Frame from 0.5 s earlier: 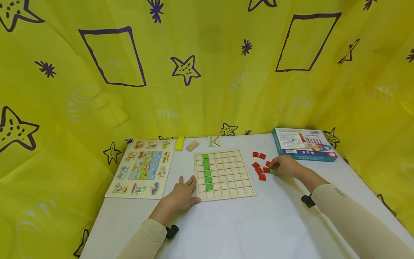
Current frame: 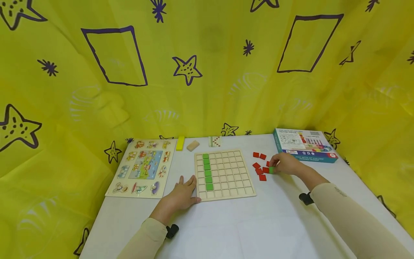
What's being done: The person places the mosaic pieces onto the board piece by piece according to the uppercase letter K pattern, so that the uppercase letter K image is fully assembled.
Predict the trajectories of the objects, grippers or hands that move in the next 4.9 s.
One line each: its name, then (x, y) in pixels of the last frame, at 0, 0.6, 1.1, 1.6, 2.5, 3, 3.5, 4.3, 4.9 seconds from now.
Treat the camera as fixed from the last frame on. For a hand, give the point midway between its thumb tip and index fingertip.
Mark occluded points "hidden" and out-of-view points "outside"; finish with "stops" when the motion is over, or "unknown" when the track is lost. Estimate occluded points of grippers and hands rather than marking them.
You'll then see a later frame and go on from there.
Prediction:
green square tile: (272, 170) (247, 166) (226, 177) (212, 192) stops
red square tile: (263, 156) (263, 156) (263, 156) (263, 156) (263, 156) (262, 156) (262, 156) (255, 150) (225, 161)
right hand: (275, 170) (251, 165) (229, 176) (215, 191) (218, 186) (254, 156) (266, 155) (258, 149) (228, 160)

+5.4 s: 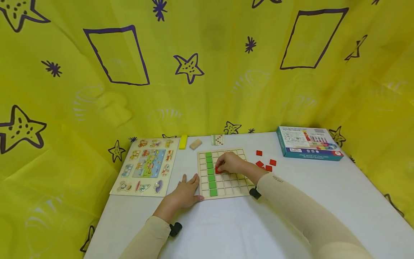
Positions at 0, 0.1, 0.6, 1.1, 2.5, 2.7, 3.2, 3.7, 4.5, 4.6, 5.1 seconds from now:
red square tile: (259, 153) (259, 153) (259, 153) hidden (231, 157) (226, 161) (223, 164) stops
right hand: (220, 170) (220, 170) (221, 168) (253, 148) (234, 156) (229, 160) (225, 163) (227, 161) (267, 157) (271, 160) (274, 163)

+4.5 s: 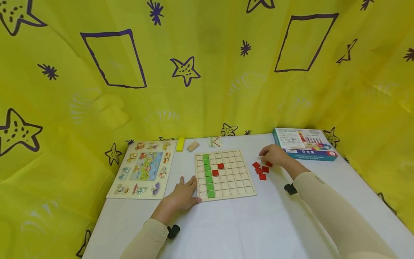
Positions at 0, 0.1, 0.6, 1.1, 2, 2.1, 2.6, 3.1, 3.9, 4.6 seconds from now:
red square tile: (269, 164) (269, 164) (267, 162) (252, 154) (227, 158) stops
red square tile: (256, 165) (256, 165) (256, 165) (256, 165) (256, 165) (256, 165) (256, 165) (256, 165) (256, 164) (240, 154)
right hand: (263, 158) (267, 161) (271, 164) (255, 154) (229, 158) (228, 158) (228, 159) (241, 154) (259, 165) (244, 153)

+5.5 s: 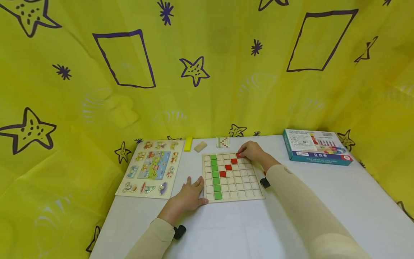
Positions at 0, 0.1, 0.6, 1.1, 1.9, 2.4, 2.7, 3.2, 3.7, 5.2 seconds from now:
red square tile: (274, 172) (274, 172) (274, 172) (274, 172) (261, 165) (236, 173) (232, 179) stops
red square tile: (268, 174) (268, 174) (268, 174) (268, 174) (268, 174) (268, 174) (268, 174) (268, 174) (268, 174) (245, 182)
right hand: (242, 154) (242, 154) (254, 153) (275, 168) (264, 165) (239, 173) (234, 179) (233, 179) (257, 168) (248, 181)

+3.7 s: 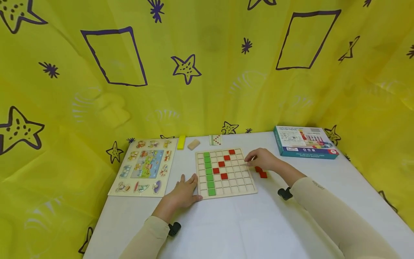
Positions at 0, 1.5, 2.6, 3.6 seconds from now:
red square tile: (259, 169) (238, 178) (233, 182) (233, 182)
right hand: (249, 164) (240, 177) (246, 173) (262, 177)

